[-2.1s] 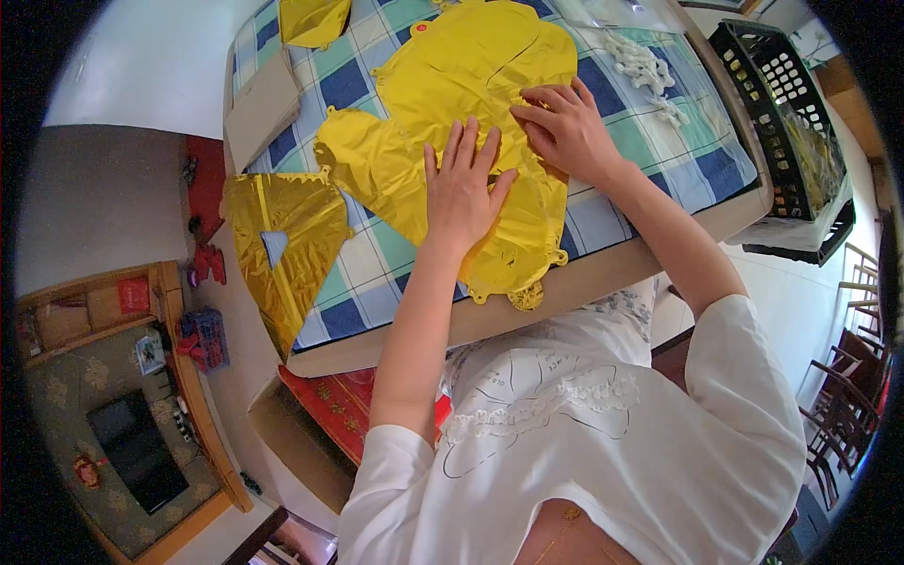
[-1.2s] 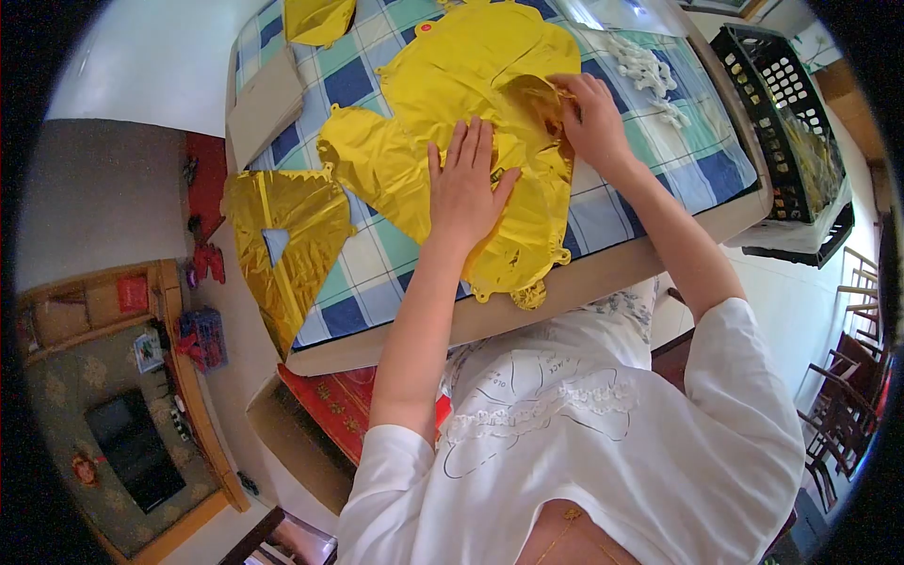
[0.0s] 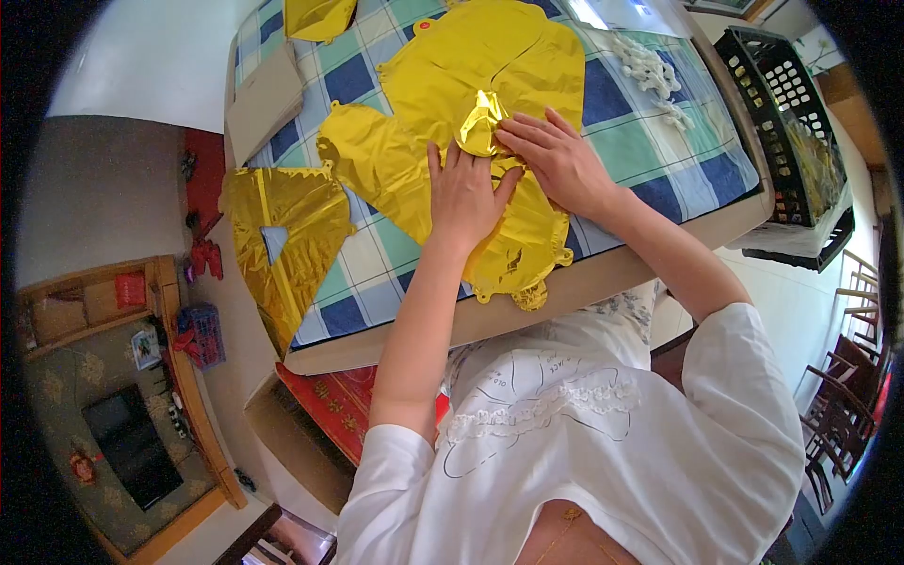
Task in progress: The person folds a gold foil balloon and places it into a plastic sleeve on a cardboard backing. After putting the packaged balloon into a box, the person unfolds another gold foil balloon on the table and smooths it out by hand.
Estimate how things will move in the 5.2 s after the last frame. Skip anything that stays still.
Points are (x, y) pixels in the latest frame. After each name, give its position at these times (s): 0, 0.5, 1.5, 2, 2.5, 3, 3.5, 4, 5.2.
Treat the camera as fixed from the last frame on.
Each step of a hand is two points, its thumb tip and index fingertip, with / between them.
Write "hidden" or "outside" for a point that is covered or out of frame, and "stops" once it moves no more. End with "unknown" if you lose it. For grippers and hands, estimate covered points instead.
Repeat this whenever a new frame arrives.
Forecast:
left hand: (518, 171)/(489, 135) (491, 151)/(477, 107) (490, 164)/(480, 126) stops
right hand: (528, 162)/(501, 131) (530, 163)/(502, 139) (563, 188)/(541, 182) (527, 11)/(541, 11) (452, 2)/outside (497, 56)/(484, 36) (489, 73)/(473, 67) (457, 66)/(448, 51) (473, 34)/(463, 26)

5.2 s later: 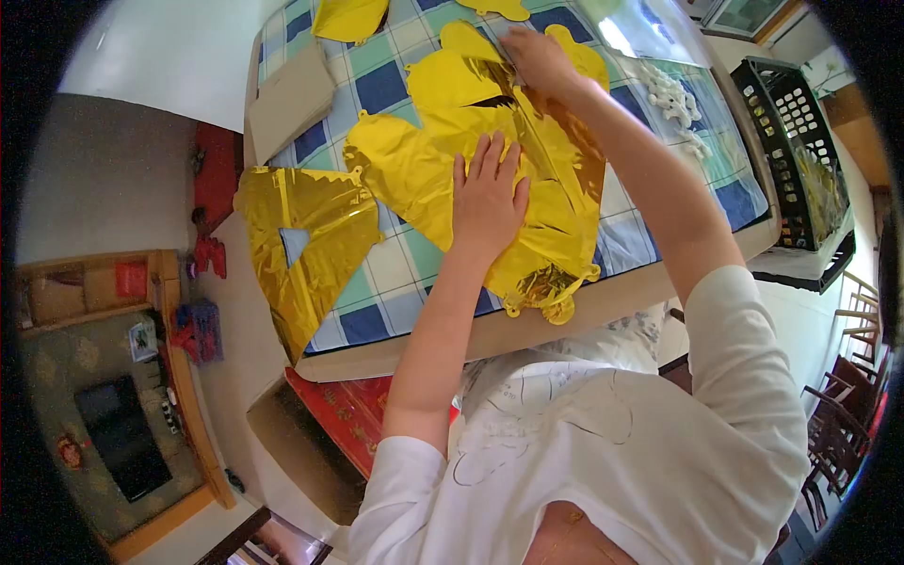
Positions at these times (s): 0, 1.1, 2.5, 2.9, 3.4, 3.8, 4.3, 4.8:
large gold foil balloon: (497, 161) (494, 164) (486, 180) stops
left hand: (523, 180)/(514, 144) (524, 181)/(514, 145) (523, 181)/(511, 148) (522, 190)/(509, 156) (523, 187)/(508, 155) (526, 187)/(510, 148) (499, 177)/(493, 155) (497, 113)/(490, 85)
right hand: (508, 51)/(498, 42) (473, 54)/(474, 34) (534, 151)/(512, 127) (514, 173)/(481, 158) (505, 164)/(458, 145) (535, 116)/(513, 98) (527, 133)/(509, 114) (529, 138)/(508, 116)

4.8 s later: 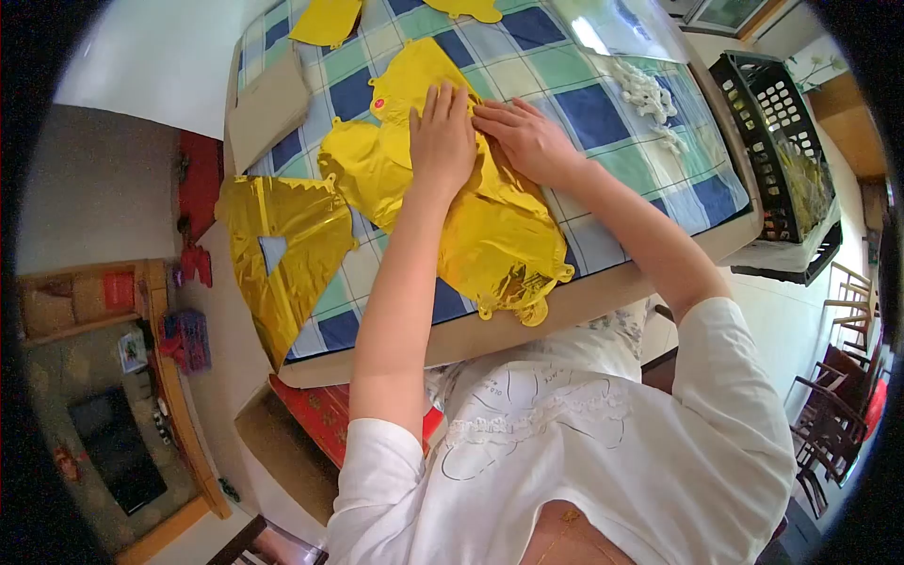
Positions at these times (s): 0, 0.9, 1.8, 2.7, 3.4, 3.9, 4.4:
left hand: (467, 117)/(460, 88) (468, 122)/(459, 96) (468, 123)/(460, 96) (467, 121)/(460, 95) (468, 122)/(460, 95) (463, 121)/(455, 93) (392, 135)/(373, 142)
right hand: (499, 140)/(477, 119) (456, 70)/(442, 60) (555, 187)/(533, 189) (585, 271)/(573, 265) (524, 161)/(505, 138) (465, 120)/(448, 91) (450, 134)/(437, 109)

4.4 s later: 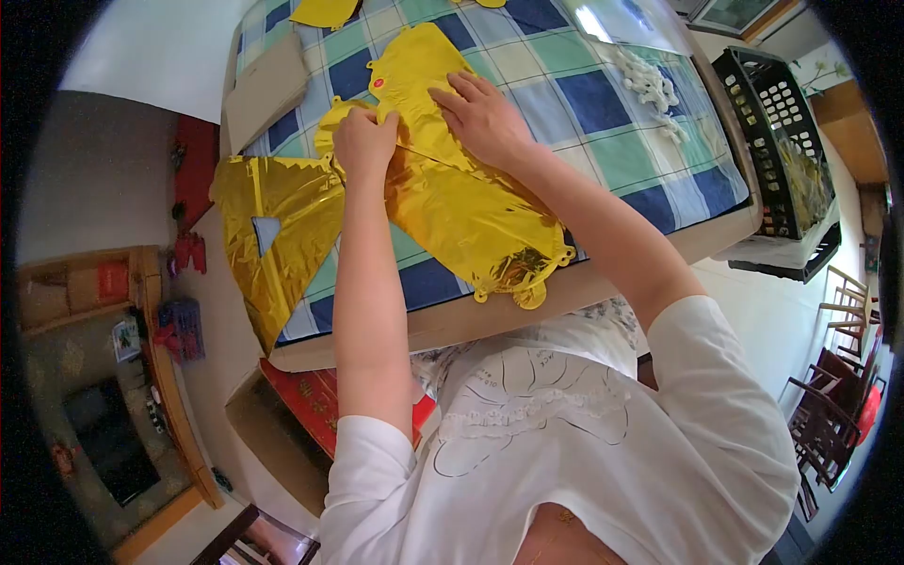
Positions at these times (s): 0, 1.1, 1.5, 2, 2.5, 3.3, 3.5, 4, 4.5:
left hand: (390, 115)/(371, 121) (412, 100)/(380, 95) (423, 80)/(419, 82) (435, 110)/(429, 90) (372, 91)/(362, 79) (426, 96)/(418, 78) (427, 96)/(419, 78) (402, 81)/(405, 66) (406, 84)/(388, 62)
right hand: (449, 114)/(436, 90) (441, 117)/(432, 95) (447, 119)/(441, 100) (446, 111)/(440, 80) (451, 114)/(440, 88) (450, 110)/(440, 85) (440, 93)/(427, 71) stops

